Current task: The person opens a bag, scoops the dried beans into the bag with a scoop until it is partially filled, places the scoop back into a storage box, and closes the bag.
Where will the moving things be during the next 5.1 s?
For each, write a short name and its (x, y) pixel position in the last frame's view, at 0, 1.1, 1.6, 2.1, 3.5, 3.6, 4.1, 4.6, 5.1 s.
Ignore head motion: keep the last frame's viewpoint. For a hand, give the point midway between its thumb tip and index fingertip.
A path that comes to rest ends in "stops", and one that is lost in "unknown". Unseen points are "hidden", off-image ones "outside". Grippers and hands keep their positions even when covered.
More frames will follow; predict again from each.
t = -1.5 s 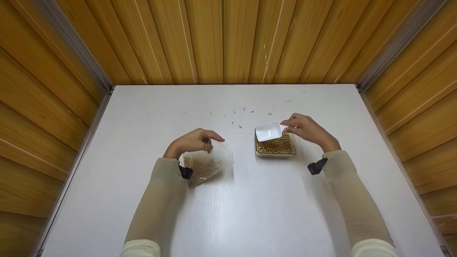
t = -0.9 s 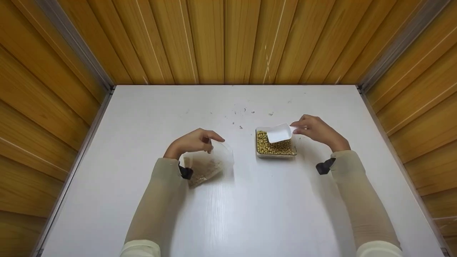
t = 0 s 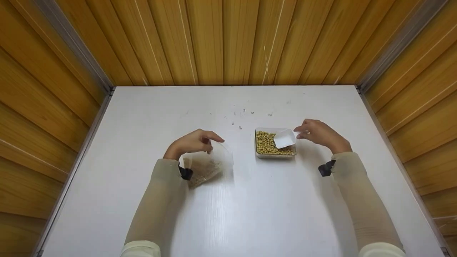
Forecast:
white plastic scoop: (285, 138) (284, 140) (284, 141) (283, 141) (279, 142) (278, 142) (276, 141) stops
right hand: (301, 137) (299, 140) (298, 141) (297, 142) (292, 143) (291, 144) (287, 143) stops

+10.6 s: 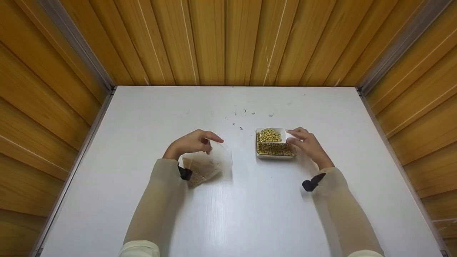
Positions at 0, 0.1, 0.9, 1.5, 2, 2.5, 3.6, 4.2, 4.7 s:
white plastic scoop: (273, 136) (273, 135) (266, 134) (257, 137) (248, 141) (243, 145) (238, 148) stops
right hand: (291, 138) (290, 137) (283, 136) (274, 138) (265, 141) (260, 144) (255, 146) stops

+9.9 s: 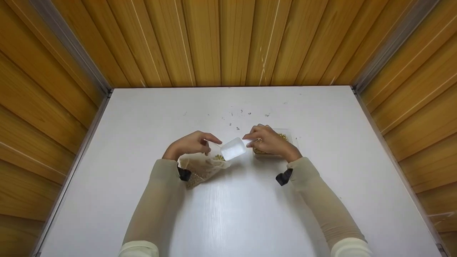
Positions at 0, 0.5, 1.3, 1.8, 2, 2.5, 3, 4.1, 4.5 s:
white plastic scoop: (233, 148) (234, 148) (241, 142) (248, 138) (252, 136) (261, 136) (267, 136) (283, 138) (285, 139)
right hand: (249, 146) (249, 145) (257, 140) (264, 137) (269, 136) (277, 137) (283, 137) (297, 136) (297, 137)

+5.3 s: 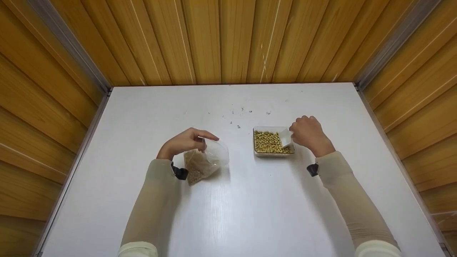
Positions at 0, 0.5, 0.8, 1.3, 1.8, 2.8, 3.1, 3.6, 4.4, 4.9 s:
white plastic scoop: (286, 138) (285, 138) (285, 138) (284, 138) (283, 139) (279, 140) (276, 140) (275, 141) (266, 142) (266, 142)
right hand: (297, 135) (296, 135) (296, 136) (296, 138) (295, 139) (291, 140) (288, 141) (287, 142) (279, 143) (279, 142)

